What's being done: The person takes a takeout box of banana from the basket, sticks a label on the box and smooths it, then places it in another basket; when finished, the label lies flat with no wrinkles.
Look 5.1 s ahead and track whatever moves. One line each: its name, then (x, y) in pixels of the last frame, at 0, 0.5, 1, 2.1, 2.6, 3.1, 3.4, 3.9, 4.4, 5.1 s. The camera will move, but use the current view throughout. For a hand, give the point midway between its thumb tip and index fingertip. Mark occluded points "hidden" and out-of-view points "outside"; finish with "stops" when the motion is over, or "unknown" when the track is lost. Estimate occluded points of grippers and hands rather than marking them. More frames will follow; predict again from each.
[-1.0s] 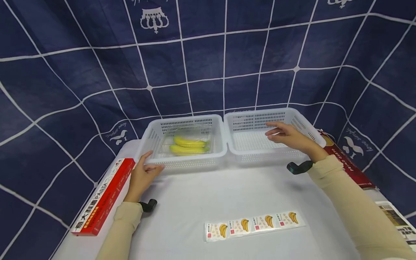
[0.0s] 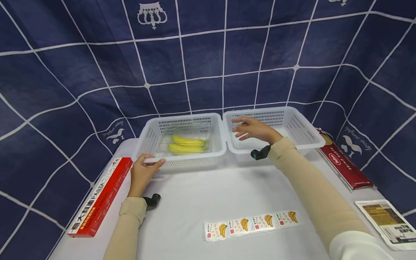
clear plastic box of bananas: (186, 141) (186, 141) (186, 141) (184, 141) (184, 141) (184, 140) (184, 137) (188, 131) (195, 131) (215, 145)
right hand: (232, 126) (215, 125) (200, 128) (195, 131) (193, 131) (195, 130) (197, 126) (202, 120) (215, 119) (241, 134)

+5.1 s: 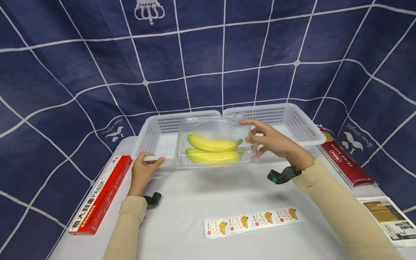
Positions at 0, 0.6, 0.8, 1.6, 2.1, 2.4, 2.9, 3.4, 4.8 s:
clear plastic box of bananas: (214, 143) (231, 168) (237, 175) (243, 181) stops
left hand: (154, 158) (154, 158) (154, 159) (154, 158) (154, 158) (154, 155) (161, 164) (194, 207) (204, 231)
right hand: (241, 132) (260, 157) (265, 164) (267, 171) (267, 168) (269, 167) (274, 166) (254, 189) (218, 237)

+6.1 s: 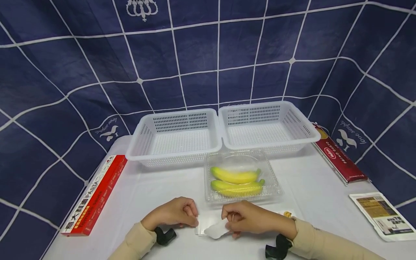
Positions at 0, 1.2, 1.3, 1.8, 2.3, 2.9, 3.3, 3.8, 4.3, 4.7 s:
white banana label sticker: (217, 229) (222, 208) (223, 204) (231, 185) (242, 173) (247, 168) (246, 165) (244, 168) (241, 168) (239, 167)
left hand: (193, 224) (195, 181) (195, 179) (197, 174) (199, 171) (199, 169) (201, 165) (210, 170) stops
right hand: (224, 230) (223, 199) (224, 196) (229, 176) (237, 164) (245, 162) (247, 162) (245, 165) (242, 163) (242, 162)

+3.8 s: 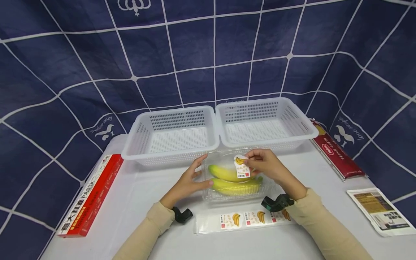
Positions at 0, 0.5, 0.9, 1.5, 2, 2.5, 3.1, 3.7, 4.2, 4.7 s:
white banana label sticker: (242, 166) (238, 167) (237, 165) (237, 165) (237, 166) (237, 165) (237, 166) (236, 166) (231, 169) (233, 166)
left hand: (208, 169) (208, 170) (208, 170) (208, 170) (208, 170) (207, 169) (208, 171) (208, 173) (201, 175) (197, 171)
right hand: (243, 164) (240, 162) (239, 161) (238, 163) (234, 168) (243, 161) (295, 136) (322, 132) (314, 132) (314, 131)

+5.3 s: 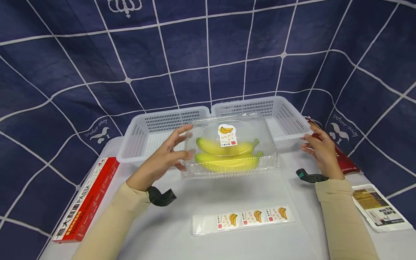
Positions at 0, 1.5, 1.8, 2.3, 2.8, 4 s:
clear plastic box of bananas: (229, 148) (246, 115) (248, 119) (249, 124) (250, 126) (253, 125)
white banana label sticker: (228, 135) (245, 106) (249, 110) (249, 114) (250, 116) (253, 116)
left hand: (189, 140) (218, 109) (223, 112) (226, 114) (227, 115) (226, 110)

